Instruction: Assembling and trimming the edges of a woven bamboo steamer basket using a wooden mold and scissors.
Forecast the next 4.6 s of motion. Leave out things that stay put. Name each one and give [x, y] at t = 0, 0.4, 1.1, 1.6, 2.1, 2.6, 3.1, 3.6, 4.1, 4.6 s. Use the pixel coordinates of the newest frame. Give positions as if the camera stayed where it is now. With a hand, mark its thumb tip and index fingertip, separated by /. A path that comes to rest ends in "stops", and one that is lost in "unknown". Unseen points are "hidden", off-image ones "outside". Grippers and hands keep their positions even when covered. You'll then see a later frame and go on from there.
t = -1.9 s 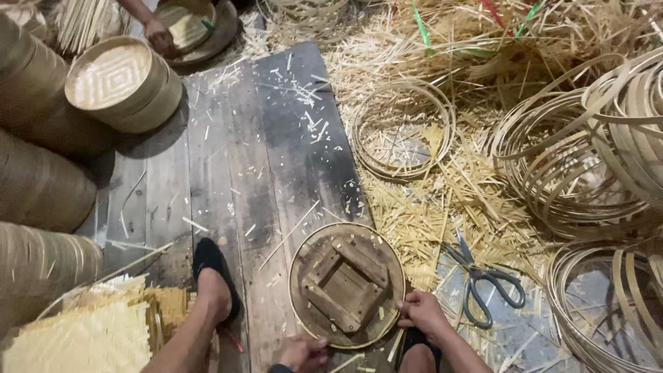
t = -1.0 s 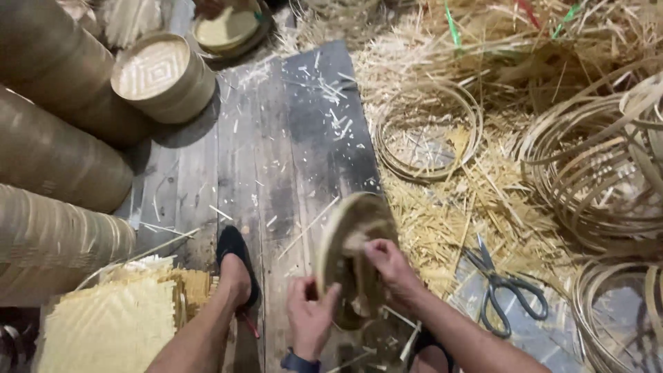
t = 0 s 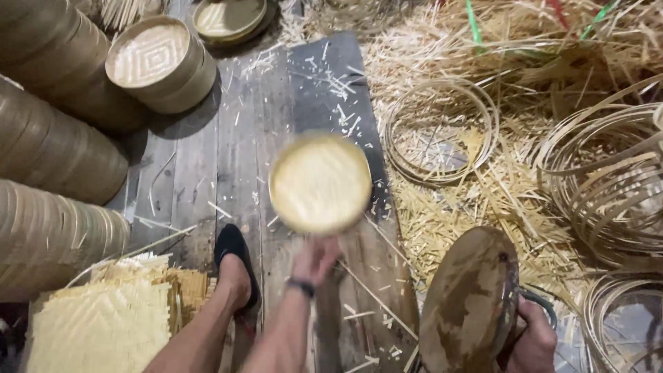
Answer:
round wooden mold: [471, 303] [379, 285] [337, 288] [337, 288] [337, 288] [337, 288] hidden hidden hidden hidden
shallow woven bamboo basket: [320, 183] [291, 122] stops
woven bamboo mat: [101, 327] [79, 336] outside [330, 301] [337, 295] [378, 297] [340, 293] [349, 289] [350, 282] [350, 282]
single bamboo hoop: hidden hidden hidden hidden hidden hidden hidden hidden [444, 151] [399, 208]
left hand: [322, 236]/[317, 234] [229, 264]/[218, 255] [219, 311]/[224, 280] outside/[343, 357] [286, 301]/[278, 306] [366, 361]/[368, 358] [296, 306]/[284, 298] [301, 304]/[276, 290] [284, 272]/[249, 259] [331, 223]/[342, 217]
right hand: [521, 302]/[487, 283] [435, 273]/[414, 263] [390, 337]/[383, 350] [402, 299]/[400, 303] [392, 307]/[415, 288] [358, 333]/[356, 307] [351, 327]/[349, 292] [443, 237]/[446, 233] [417, 175]/[415, 174] [426, 232]/[422, 230]

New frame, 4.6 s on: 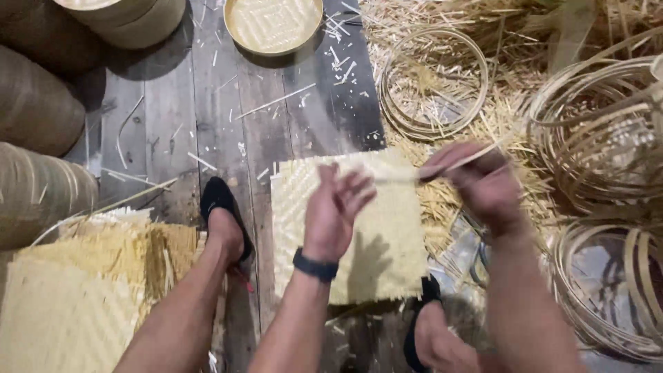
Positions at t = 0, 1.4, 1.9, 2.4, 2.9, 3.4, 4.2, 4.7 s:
woven bamboo mat: [350, 228] [350, 228] [350, 228] [350, 228] [345, 216] [346, 202] [342, 226] [341, 231]
single bamboo hoop: [414, 145] [340, 222] [339, 226] [341, 229] [348, 223] [347, 216] [344, 232] [342, 235]
left hand: [326, 165]/[335, 157] [279, 234]/[273, 226] [280, 237]/[277, 233] [280, 238]/[276, 234] [320, 178]/[311, 164] [336, 160]/[339, 157] [325, 164]/[320, 175] [295, 185]/[298, 190]
right hand: [446, 171]/[440, 170] [398, 214]/[401, 200] [397, 213]/[402, 208] [399, 215]/[404, 211] [347, 255]/[359, 211] [334, 226]/[341, 204] [376, 171]/[379, 184] [386, 176]/[387, 181]

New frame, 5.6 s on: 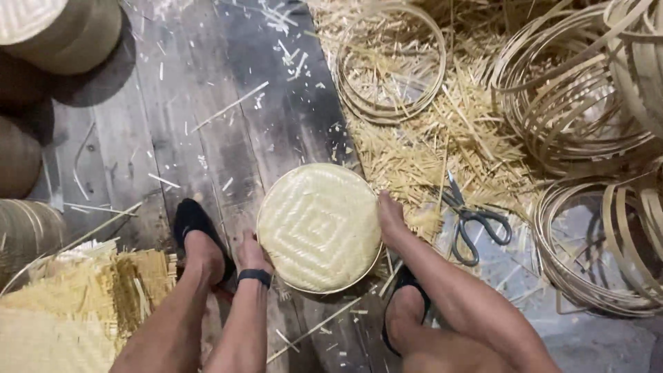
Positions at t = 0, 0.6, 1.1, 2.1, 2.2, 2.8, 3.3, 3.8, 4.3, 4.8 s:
woven bamboo mat: [320, 227] [328, 232] [334, 228] [328, 234] [330, 228] [331, 234] [328, 233] [328, 236] stops
large metal scissors: [468, 218] [468, 218] [464, 231] [406, 223] [412, 215] [387, 202] [387, 196] [393, 203] [404, 209] [398, 210]
left hand: [245, 228]/[261, 228] [257, 226]/[260, 227] [332, 184]/[284, 206] [368, 231]/[326, 202] [371, 234]/[331, 202] [366, 255]/[343, 207] [349, 269]/[350, 223] [372, 242]/[332, 216] [364, 275]/[341, 230] [351, 289]/[346, 238]
right hand: [383, 189]/[371, 199] [406, 212]/[393, 216] [463, 256]/[483, 243] [411, 232]/[425, 225] [410, 231]/[428, 222] [397, 217]/[408, 197] [403, 210]/[414, 203] [402, 214]/[410, 200] [411, 219]/[422, 206] [408, 221]/[418, 207]

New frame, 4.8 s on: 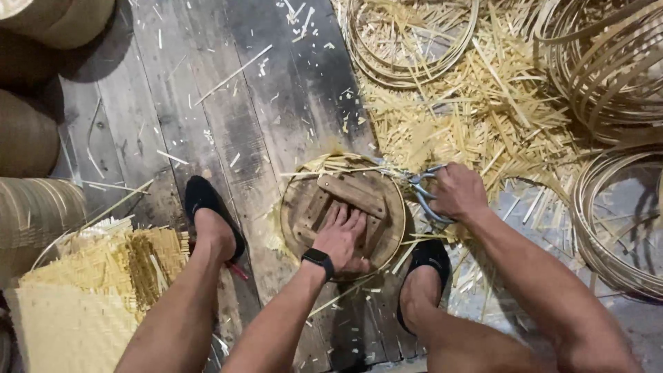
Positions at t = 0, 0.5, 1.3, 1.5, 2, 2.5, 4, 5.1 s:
large metal scissors: [416, 184] [417, 180] [422, 191] [409, 183] [410, 178] [424, 186] [418, 184] [467, 182]
left hand: [366, 265]/[360, 213] [362, 266]/[360, 215] [374, 193]/[318, 190] [382, 212]/[327, 187] [379, 226]/[335, 187] [371, 251]/[354, 194] [373, 250]/[346, 205] [344, 190]/[343, 187]
right hand: [428, 195]/[440, 179] [430, 191]/[442, 183] [423, 206]/[449, 189] [418, 198]/[437, 183] [425, 192]/[438, 181] [438, 191]/[442, 180] [423, 194]/[435, 178] [461, 197]/[498, 193]

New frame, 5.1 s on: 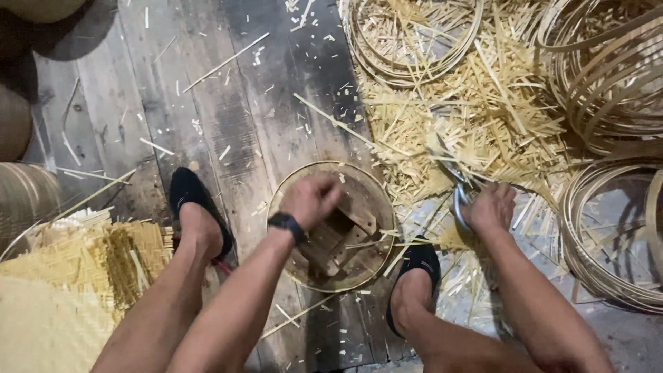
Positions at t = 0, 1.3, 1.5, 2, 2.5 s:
round wooden mold: [331, 226] [333, 220] [328, 225] [334, 219] [340, 211]
large metal scissors: [458, 184] [447, 193] stops
left hand: [338, 189]/[337, 186] [303, 169]/[291, 172] [288, 178]/[283, 176] [277, 241]/[280, 245] [321, 264]/[318, 264]
right hand: [452, 199]/[488, 196] [487, 163]/[498, 153] [429, 209]/[434, 199] [388, 239]/[392, 234] [395, 239]/[400, 234]

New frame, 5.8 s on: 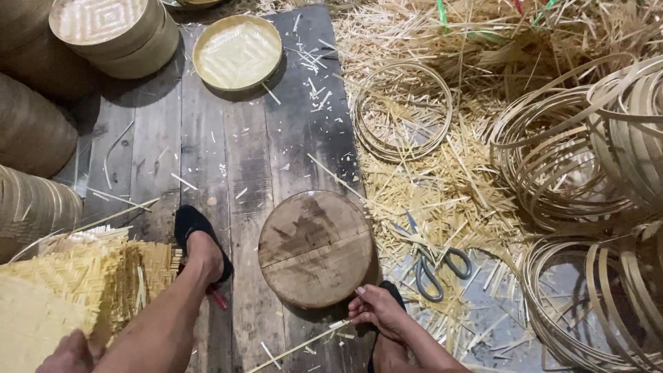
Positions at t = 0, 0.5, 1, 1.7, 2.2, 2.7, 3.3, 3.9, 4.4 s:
woven bamboo mat: hidden hidden hidden [331, 255] [346, 246] [338, 248] [332, 255] [335, 269] [328, 252]
bundle of thin bamboo hoops: [403, 110] [403, 110] [403, 110] [403, 110] [403, 110] [403, 110] [403, 110] [378, 94] [435, 107]
right hand: [361, 289]/[357, 299] [359, 293]/[356, 301] [402, 252]/[387, 255] [378, 246]/[387, 237] [328, 284]/[327, 253] [331, 285]/[328, 254] [416, 189]/[418, 186] [404, 159]/[406, 155] [490, 158]/[485, 154]

